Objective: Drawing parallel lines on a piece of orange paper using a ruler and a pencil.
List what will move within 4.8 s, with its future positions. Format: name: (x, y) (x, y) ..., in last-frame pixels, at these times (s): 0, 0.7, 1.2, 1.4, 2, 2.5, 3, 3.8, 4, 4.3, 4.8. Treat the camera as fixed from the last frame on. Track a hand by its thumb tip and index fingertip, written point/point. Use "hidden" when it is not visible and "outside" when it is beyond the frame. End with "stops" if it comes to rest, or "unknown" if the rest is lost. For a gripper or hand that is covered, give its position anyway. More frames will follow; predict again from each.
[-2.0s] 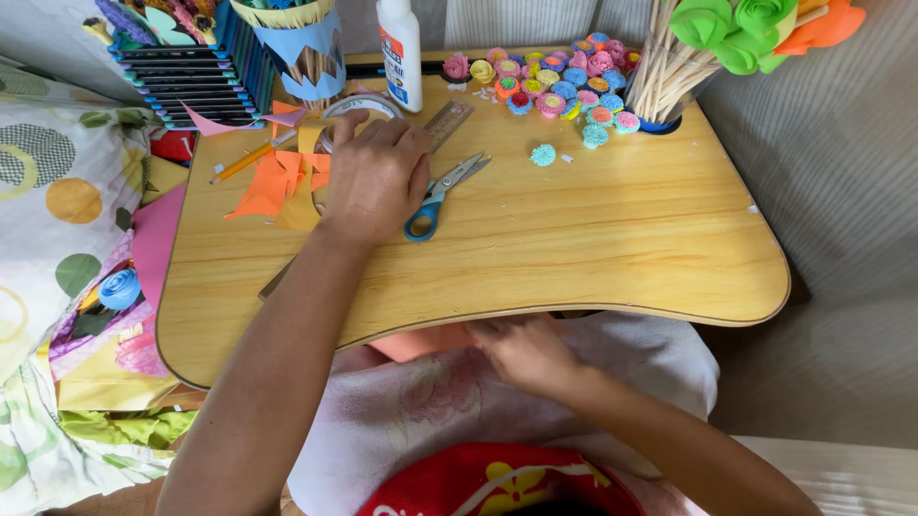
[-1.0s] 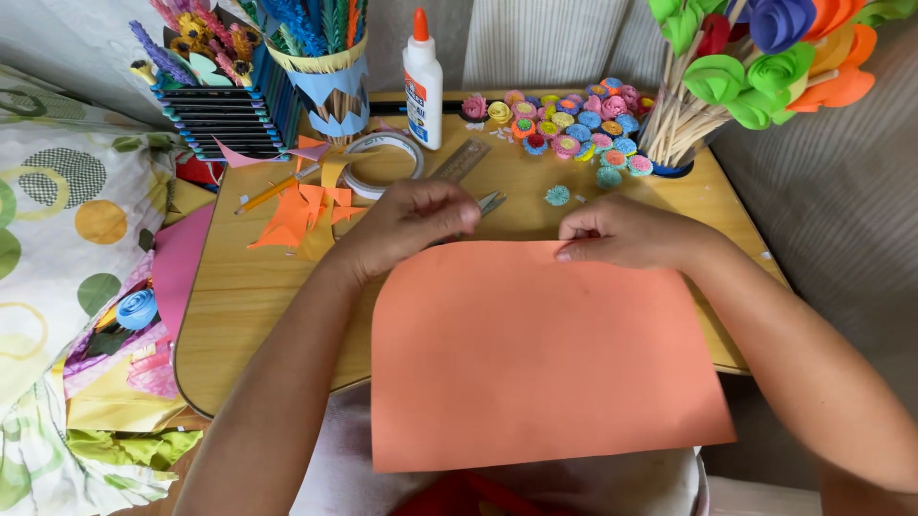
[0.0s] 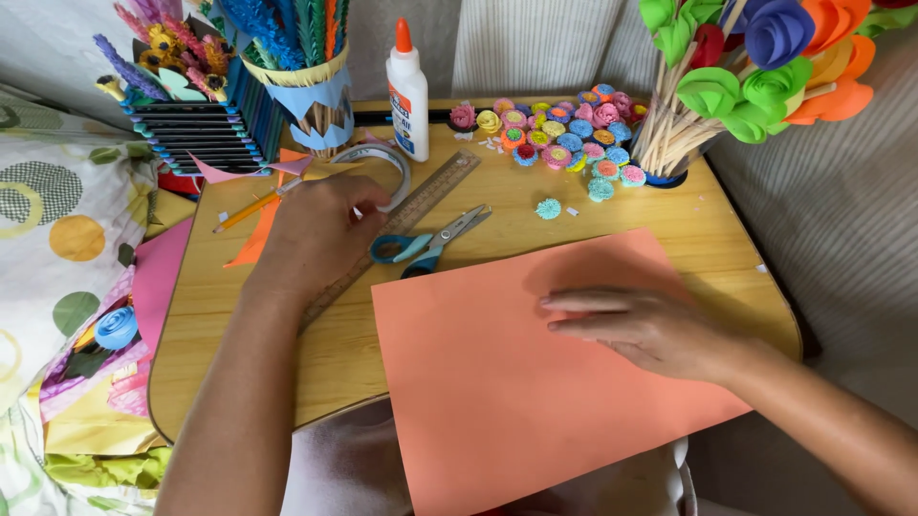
orange paper sheet: (545, 370) (550, 369) (540, 369) (537, 367) (521, 364) (505, 359) (515, 375) (510, 364) stops
blue-handled scissors: (435, 242) (442, 233) (370, 231) (365, 232) (383, 166) (455, 218) (494, 191) (468, 202) stops
transparent ruler: (370, 254) (370, 254) (381, 243) (377, 243) (415, 192) (487, 280) (488, 293) (483, 279) (480, 279) (484, 274) (487, 271)
yellow pencil: (257, 205) (257, 205) (257, 205) (257, 205) (257, 205) (257, 205) (257, 205) (279, 200) (277, 201) (272, 197) (283, 166)
left hand: (374, 216)/(386, 206) (443, 238)/(428, 235) (411, 244)/(372, 222) (394, 258)/(359, 235) (379, 179)/(375, 178) (470, 223)/(460, 211) (494, 205)/(492, 187) (260, 213)/(252, 203) (245, 218)/(245, 217) (235, 216)/(233, 217) (216, 195)/(212, 196)
right hand: (587, 336)/(561, 332) (579, 395)/(535, 342) (569, 396)/(527, 337) (566, 397)/(526, 336) (540, 401)/(512, 336) (500, 368)/(493, 328) (495, 392)/(461, 324) (502, 383)/(465, 315) (499, 385)/(463, 311) (494, 383)/(460, 306) (493, 381)/(463, 303)

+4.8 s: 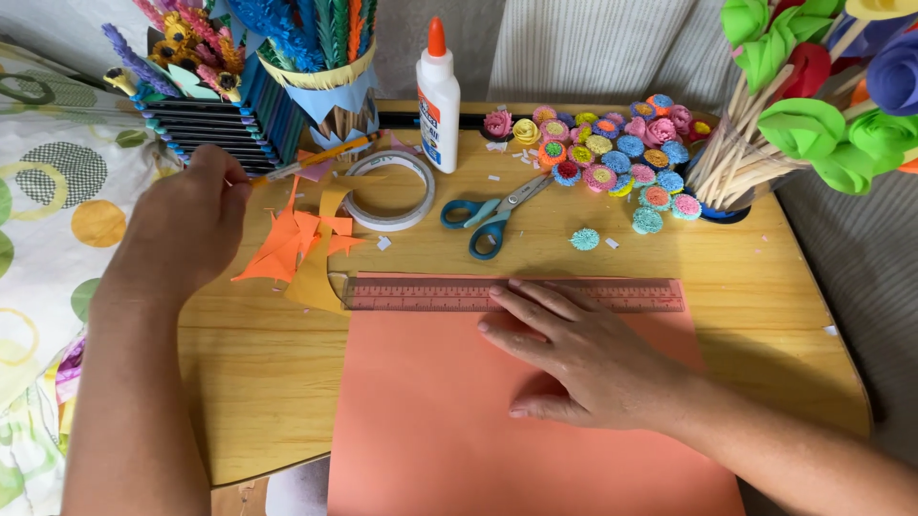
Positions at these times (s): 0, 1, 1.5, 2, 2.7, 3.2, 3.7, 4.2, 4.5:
transparent ruler: (515, 295) (524, 288) (540, 284) stops
yellow pencil: (304, 163) (441, 286) (400, 269) (358, 324) (354, 323) (361, 316) (360, 315) stops
left hand: (235, 188)/(231, 188) (461, 253)/(451, 229) (435, 224)/(407, 214) (374, 304)/(342, 276) (378, 303)/(345, 281) (349, 282)/(337, 277) (381, 284)/(333, 275) (370, 288)/(337, 282) (371, 291)/(335, 282)
right hand: (511, 414)/(486, 326) (486, 363)/(493, 310) (504, 365)/(511, 306) (514, 411)/(507, 315) (514, 413)/(504, 317) (514, 415)/(504, 315) (512, 416)/(505, 315) (509, 415)/(513, 315) (509, 414)/(513, 316)

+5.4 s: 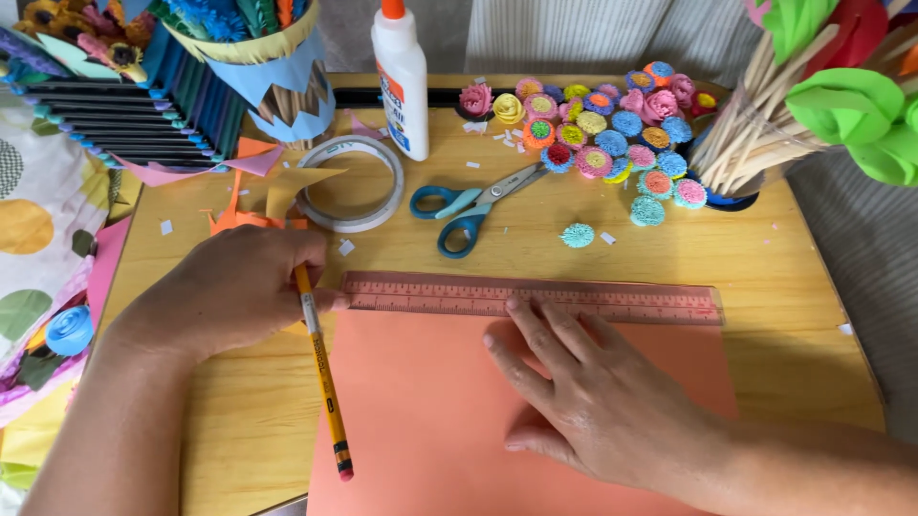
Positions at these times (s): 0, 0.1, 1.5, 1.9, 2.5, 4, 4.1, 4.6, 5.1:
yellow pencil: (318, 351) (321, 351) (313, 350) (314, 351) (323, 363) (359, 261) (421, 279) (624, 365) (642, 365)
left hand: (345, 302)/(297, 295) (344, 303)/(297, 292) (338, 304)/(309, 301) (337, 303)/(310, 298) (383, 332)/(356, 322) (526, 307)/(485, 301) (593, 355)/(550, 345) (671, 365)/(684, 362) (677, 366)/(696, 367)
right hand: (503, 443)/(497, 336) (502, 443)/(496, 333) (501, 446)/(501, 335) (503, 447)/(503, 336) (505, 446)/(503, 338) (558, 299)/(530, 298) (556, 293)/(539, 300) (567, 287)/(537, 300) (568, 286)/(534, 298)

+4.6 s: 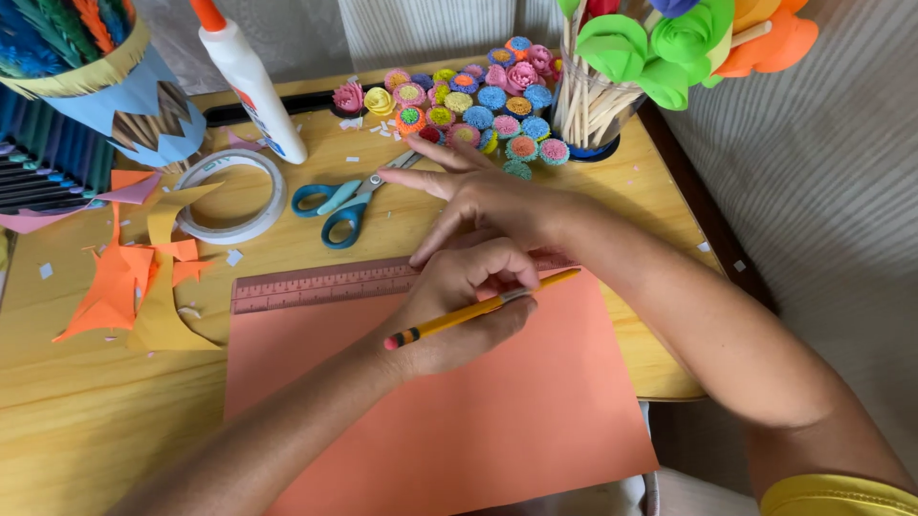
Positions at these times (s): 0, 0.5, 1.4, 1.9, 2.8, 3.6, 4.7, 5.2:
yellow pencil: (485, 307) (504, 304) (441, 295) (269, 298) (33, 310) (138, 229) (205, 243) (192, 245)
left hand: (527, 299)/(533, 293) (533, 299)/(547, 295) (479, 291)/(494, 290) (334, 298)/(350, 305) (134, 306)/(156, 315) (182, 210)/(182, 202) (255, 254)/(235, 218) (251, 259)/(229, 216)
right hand: (445, 251)/(418, 268) (449, 250)/(415, 266) (462, 258)/(475, 265) (439, 267)/(416, 270) (440, 262)/(414, 267) (432, 366)/(395, 305) (417, 405)/(396, 329) (414, 407)/(394, 333)

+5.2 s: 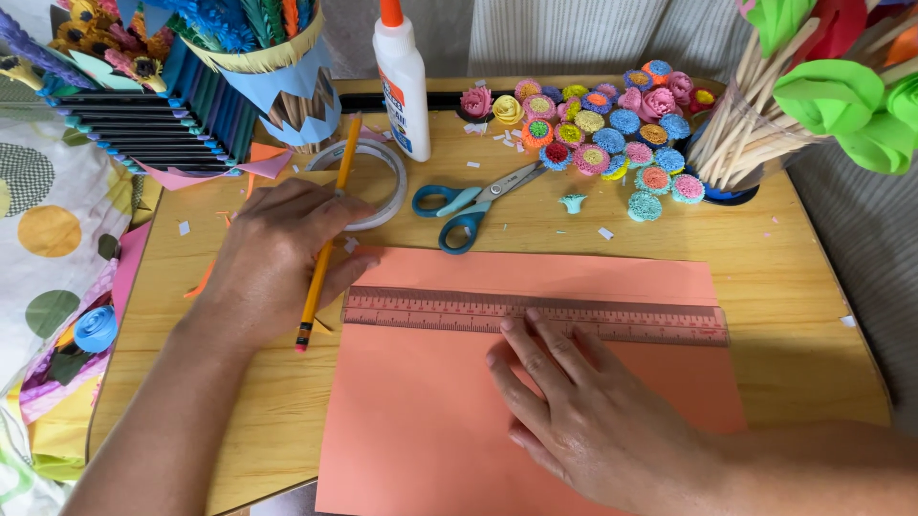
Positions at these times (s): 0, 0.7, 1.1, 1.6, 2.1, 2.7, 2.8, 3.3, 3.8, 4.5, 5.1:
yellow pencil: (328, 234) (306, 253) (306, 251) (300, 254) (297, 250) (299, 251) (300, 252) (305, 257) (308, 258) (297, 258) (297, 258)
left hand: (376, 255)/(366, 211) (327, 301)/(344, 230) (342, 291)/(343, 231) (342, 294)/(344, 224) (336, 293)/(339, 225) (339, 294)/(342, 229) (341, 296)/(343, 229) (347, 300)/(345, 230) (343, 302)/(346, 232) stops

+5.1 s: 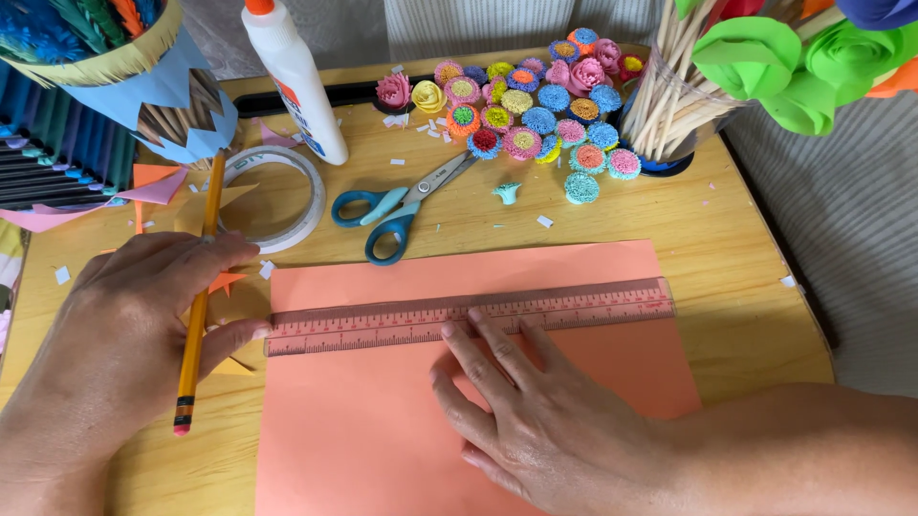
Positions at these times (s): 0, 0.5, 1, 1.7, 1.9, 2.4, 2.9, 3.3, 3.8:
yellow pencil: (201, 291) (201, 290) (203, 292) (206, 299) (203, 297) (235, 385) (588, 382) (599, 378) (609, 379)
left hand: (258, 329)/(251, 255) (258, 331)/(249, 256) (256, 331)/(253, 260) (262, 340)/(250, 261) (259, 341)/(249, 261) (303, 345)/(364, 358) (610, 386)/(623, 382) (625, 382)/(637, 374) (635, 381)/(645, 379)
right hand: (459, 453)/(448, 368) (460, 454)/(449, 369) (465, 455)/(448, 371) (486, 329)/(453, 348) (487, 329)/(459, 336) (491, 327)/(462, 325) (514, 289)/(426, 249) (523, 281)/(428, 230) (530, 285)/(428, 227)

